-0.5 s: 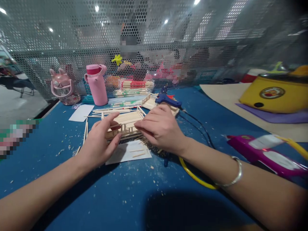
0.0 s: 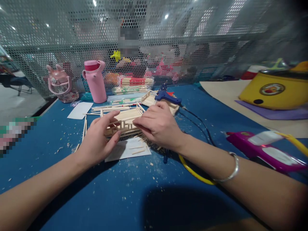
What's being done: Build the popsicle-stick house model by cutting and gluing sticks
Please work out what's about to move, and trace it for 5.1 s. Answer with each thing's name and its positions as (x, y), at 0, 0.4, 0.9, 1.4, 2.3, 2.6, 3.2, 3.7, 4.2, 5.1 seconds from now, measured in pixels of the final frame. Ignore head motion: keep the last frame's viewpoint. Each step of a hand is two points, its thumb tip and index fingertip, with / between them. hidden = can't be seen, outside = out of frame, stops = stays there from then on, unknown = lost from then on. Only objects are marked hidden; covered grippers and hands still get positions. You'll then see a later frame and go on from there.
long thin wooden stick: (126, 124) (126, 124) (126, 123) (122, 119) (116, 118) (116, 119) (116, 119) (116, 119) (109, 117) (115, 110)
left hand: (118, 132)/(119, 112) (119, 133)/(119, 113) (119, 133)/(119, 113) (111, 122)/(107, 106) (88, 109)/(98, 113) (90, 110)/(98, 113) (91, 110)/(98, 112) (92, 111)/(99, 113) (107, 120)/(109, 119) (91, 115)/(95, 116)
right hand: (136, 123)/(134, 125) (136, 123)/(133, 125) (137, 124)/(131, 124) (139, 117)/(136, 119) (125, 123)/(122, 125) (125, 122)/(124, 126) (125, 123)/(125, 130) (125, 123)/(123, 124) (125, 120)/(122, 124) (148, 113)/(146, 111)

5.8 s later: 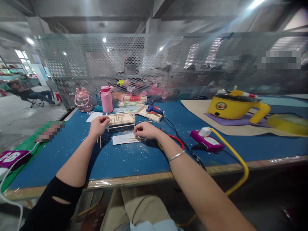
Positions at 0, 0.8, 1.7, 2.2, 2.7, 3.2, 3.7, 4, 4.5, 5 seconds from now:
wooden stick house model: (121, 121) (122, 122) (121, 122) (121, 123) (122, 125) (122, 125) (122, 123) (122, 123) (123, 122) (124, 113)
short wooden stick piece: (132, 134) (132, 135) (125, 123) (126, 123) (126, 123) (126, 123) (126, 123) (135, 126) hidden hidden
left hand: (110, 119)/(110, 121) (113, 123)/(111, 125) (113, 124)/(111, 126) (107, 121)/(109, 115) (124, 113)/(122, 118) (123, 117)/(124, 119) (118, 110)/(122, 110) (106, 113)/(108, 109) (114, 119)/(115, 119) (115, 122)/(116, 118)
right hand: (138, 133)/(136, 134) (135, 137)/(135, 138) (127, 124)/(125, 124) (127, 124)/(126, 123) (126, 124)/(126, 123) (126, 124)/(125, 124) (126, 123)/(125, 123) (136, 130)/(135, 131) (136, 126)/(136, 124) (127, 100)/(125, 101)

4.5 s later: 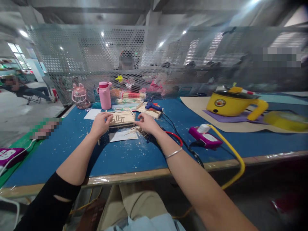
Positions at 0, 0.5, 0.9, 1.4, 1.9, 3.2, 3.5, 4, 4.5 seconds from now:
wooden stick house model: (121, 119) (123, 109) (120, 116) (125, 118) stops
left hand: (112, 116)/(113, 116) (114, 119)/(115, 115) (104, 120)/(107, 116) (113, 124)/(111, 117) (113, 124)/(112, 123) (129, 140)/(129, 137) (127, 143)/(127, 136) (128, 139)/(127, 136) (127, 138)/(126, 136)
right hand: (135, 123)/(135, 121) (126, 97)/(124, 98) (112, 117)/(115, 118) (143, 107)/(141, 106) (146, 131)/(146, 130) (145, 128)/(140, 129) (150, 116)/(148, 117) (145, 121)/(143, 120) unknown

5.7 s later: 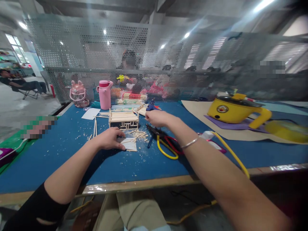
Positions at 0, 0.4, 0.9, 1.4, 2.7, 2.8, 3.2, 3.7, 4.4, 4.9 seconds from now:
short wooden stick piece: hidden (129, 150) (134, 138) (129, 134) (136, 117) (137, 116) (137, 117) (136, 117) (137, 117) (140, 130)
left hand: (126, 149)/(126, 138) (126, 147)/(124, 139) (126, 149)/(124, 140) (122, 142)/(123, 143) (119, 126)/(118, 128) stops
right hand: (149, 122)/(148, 122) (134, 148)/(133, 147) (139, 142)/(138, 144) (133, 136)/(132, 134) (137, 121)/(136, 119) (137, 121)/(136, 119) (138, 120)/(138, 115) (138, 120)/(138, 116) (138, 120)/(138, 116) (144, 130)/(141, 131)

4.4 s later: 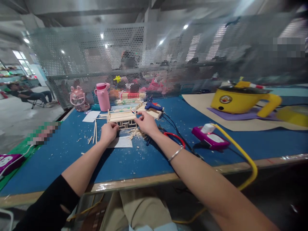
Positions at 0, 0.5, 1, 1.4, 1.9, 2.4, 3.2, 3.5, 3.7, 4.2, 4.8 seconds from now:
short wooden stick piece: (134, 116) (138, 129) hidden hidden hidden hidden hidden hidden hidden hidden hidden
left hand: (118, 126)/(118, 129) (118, 127)/(119, 130) (118, 127)/(119, 130) (117, 128)/(118, 130) (115, 133)/(115, 134) (118, 128)/(120, 126) (118, 126)/(119, 128) stops
right hand: (135, 119)/(136, 115) (142, 128)/(140, 130) (137, 134)/(134, 134) (138, 130)/(136, 132) (148, 134)/(146, 134) (145, 129)/(143, 131) (131, 123)/(130, 115) (137, 119)/(135, 113) (136, 121)/(134, 116) (136, 122)/(133, 116) (139, 122)/(136, 118)

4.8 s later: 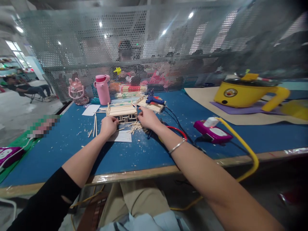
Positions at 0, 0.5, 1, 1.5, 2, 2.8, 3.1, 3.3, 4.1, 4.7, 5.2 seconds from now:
short wooden stick piece: hidden hidden (142, 122) (137, 111) (124, 124) (117, 118) (132, 114) (136, 109) (135, 112) (132, 109) (117, 117)
right hand: (140, 115)/(137, 112) (146, 127)/(144, 127) (145, 124)/(144, 126) (137, 115)/(134, 111) (129, 126)/(128, 127) (120, 118)/(119, 118) (133, 114)/(133, 115) (138, 112)/(136, 113) (135, 115)/(134, 113) (132, 112)/(130, 110) (118, 117)/(119, 120)

